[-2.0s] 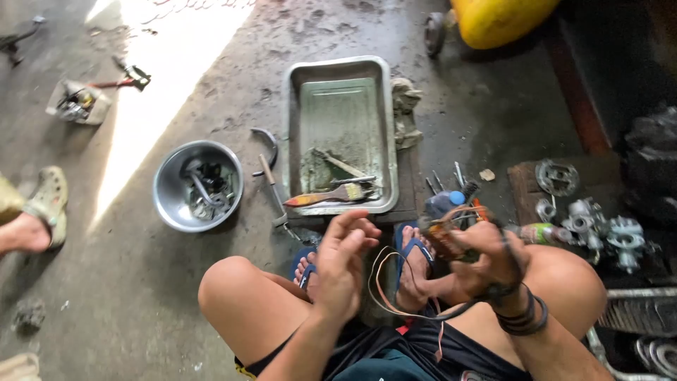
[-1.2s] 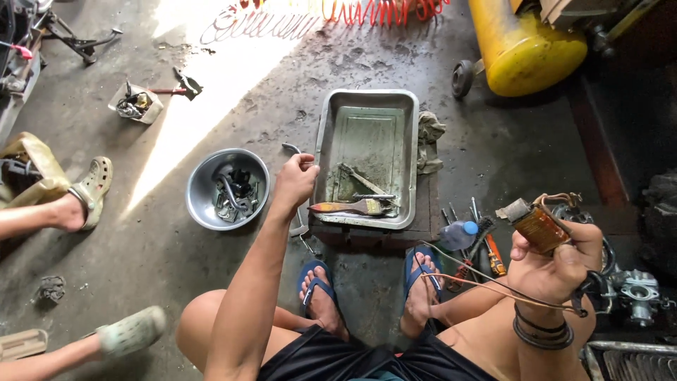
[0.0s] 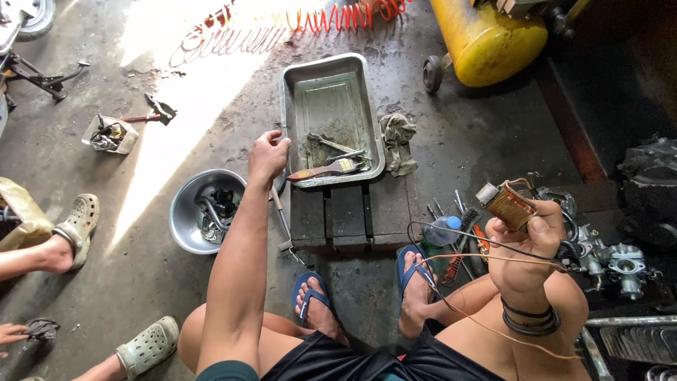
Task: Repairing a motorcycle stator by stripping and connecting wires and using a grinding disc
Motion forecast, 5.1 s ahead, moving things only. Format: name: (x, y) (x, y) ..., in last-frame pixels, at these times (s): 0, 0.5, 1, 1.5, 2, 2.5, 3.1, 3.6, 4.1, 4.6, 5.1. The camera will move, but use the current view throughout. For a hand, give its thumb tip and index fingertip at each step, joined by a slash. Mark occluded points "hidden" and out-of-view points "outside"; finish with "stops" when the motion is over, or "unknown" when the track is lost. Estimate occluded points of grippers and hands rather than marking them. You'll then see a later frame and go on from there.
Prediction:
copper stator coil with wires: (507, 205) (473, 211) (447, 218) (351, 228) (353, 234) (347, 248) (414, 242) (432, 258) (420, 229) (413, 220) (398, 211)
red-handled wire brush: (459, 246) (459, 246) (459, 246) (459, 246) (459, 246) (459, 246) (459, 246) (459, 246) (459, 246) (459, 246) (479, 234)
left hand: (287, 140)/(282, 133) (369, 175)/(371, 140) (430, 231)/(430, 205) (349, 229)/(342, 217) (345, 240)/(339, 224) (330, 255)/(333, 238) (408, 244)/(412, 227) (430, 273)/(429, 242) (426, 233)/(421, 212) (414, 220)/(402, 198) (396, 208)/(390, 193)
right hand: (535, 220)/(523, 211) (498, 220)/(488, 207) (472, 224)/(463, 218) (413, 246)/(404, 221) (398, 282)/(405, 231) (441, 290)/(427, 272) (480, 285)/(471, 264) (475, 275)/(484, 245) (532, 265)/(519, 281) (468, 261)/(472, 260) (453, 262)/(451, 282)

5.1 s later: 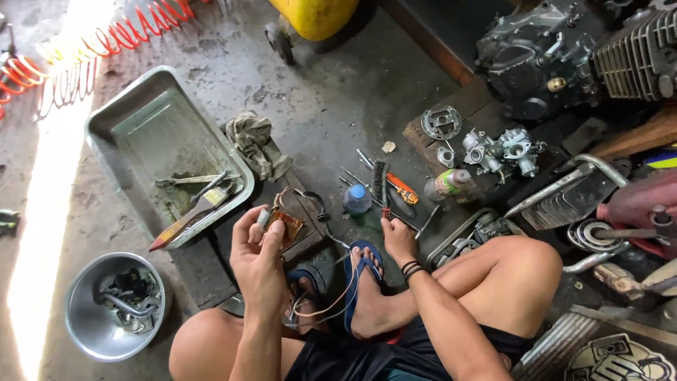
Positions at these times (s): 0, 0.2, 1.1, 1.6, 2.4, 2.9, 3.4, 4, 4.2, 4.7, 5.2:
copper stator coil with wires: (281, 225) (276, 227) (268, 229) (276, 228) (290, 219) (298, 226) (314, 237) (315, 249) (313, 249) (341, 237) (336, 227)
red-handled wire brush: (382, 193) (383, 191) (358, 223) (358, 223) (377, 198) (380, 193) (399, 215) (349, 307) (373, 280) (400, 259) (406, 251)
plastic bottle with blue cap: (357, 200) (357, 200) (368, 187) (421, 159) stops
left hand: (276, 224)/(265, 210) (270, 229)/(256, 213) (267, 227)/(247, 212) (276, 227)/(258, 209) (283, 216)/(278, 203) (288, 219)/(284, 206) (307, 234)/(301, 215) (320, 254)/(314, 230) (314, 249)/(314, 230) (336, 238)/(332, 214) (339, 235)/(327, 210)
right hand: (384, 219)/(391, 237) (380, 226)/(384, 232) (357, 191)/(379, 166) (408, 161)/(433, 142) (384, 227)/(397, 213) (386, 219)/(387, 220) (430, 218)/(401, 209) (388, 296)/(381, 271) (378, 285)/(378, 272) (406, 269)/(393, 259) (402, 270)/(389, 246)

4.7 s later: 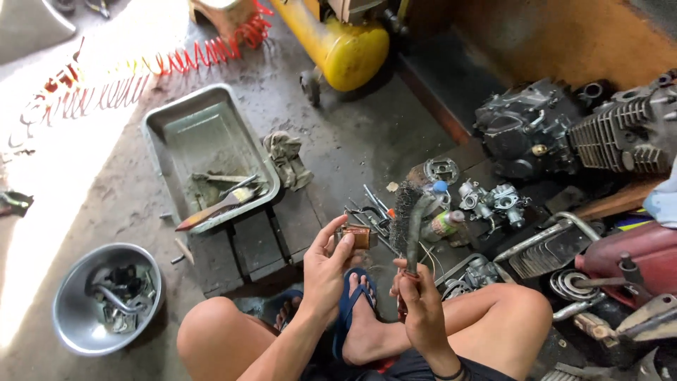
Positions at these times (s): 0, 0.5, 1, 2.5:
copper stator coil with wires: (354, 237) (351, 228) (324, 221) hidden
red-handled wire brush: (408, 249) (408, 246) (422, 233) (366, 197)
left hand: (351, 235)/(348, 217) (354, 233)/(344, 214) (325, 227)/(301, 209) unknown
right hand: (406, 276)/(394, 269) (403, 276)/(392, 256) (421, 267)/(423, 247) (433, 213)/(432, 228)

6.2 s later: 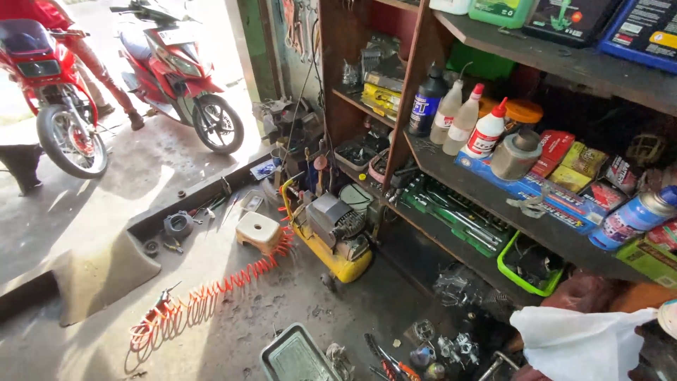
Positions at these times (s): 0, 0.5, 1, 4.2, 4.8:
copper stator coil with wires: hidden hidden (443, 333) (248, 157) (201, 163)

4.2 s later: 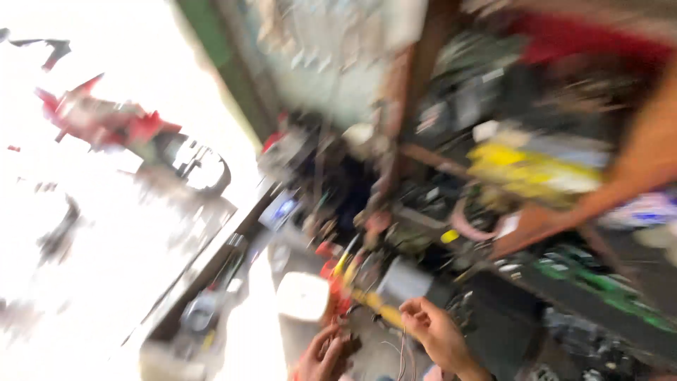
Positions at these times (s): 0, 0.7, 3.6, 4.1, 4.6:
copper stator coil with wires: (338, 347) (256, 364) hidden hidden (229, 218)
left hand: (334, 350)/(330, 337) (252, 365)/(248, 350) unknown
right hand: (404, 321)/(401, 319) (314, 311)/(314, 308) unknown

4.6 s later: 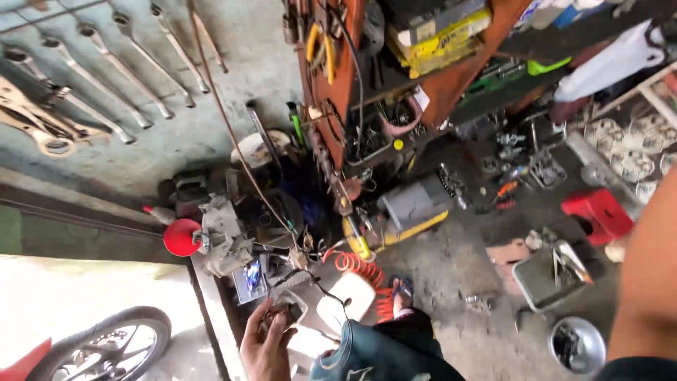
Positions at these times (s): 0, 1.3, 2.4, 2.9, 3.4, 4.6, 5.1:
copper stator coil with wires: (279, 315) (547, 199) hidden hidden (619, 138) hidden outside
green grinding disc: hidden hidden hidden (502, 202) outside outside outside
left hand: (281, 314)/(269, 300) (554, 198)/(546, 192) unknown
right hand: (577, 69)/(612, 53) (587, 204)/(577, 207) (426, 183)/(427, 176) (501, 198)/(494, 200) outside outside outside

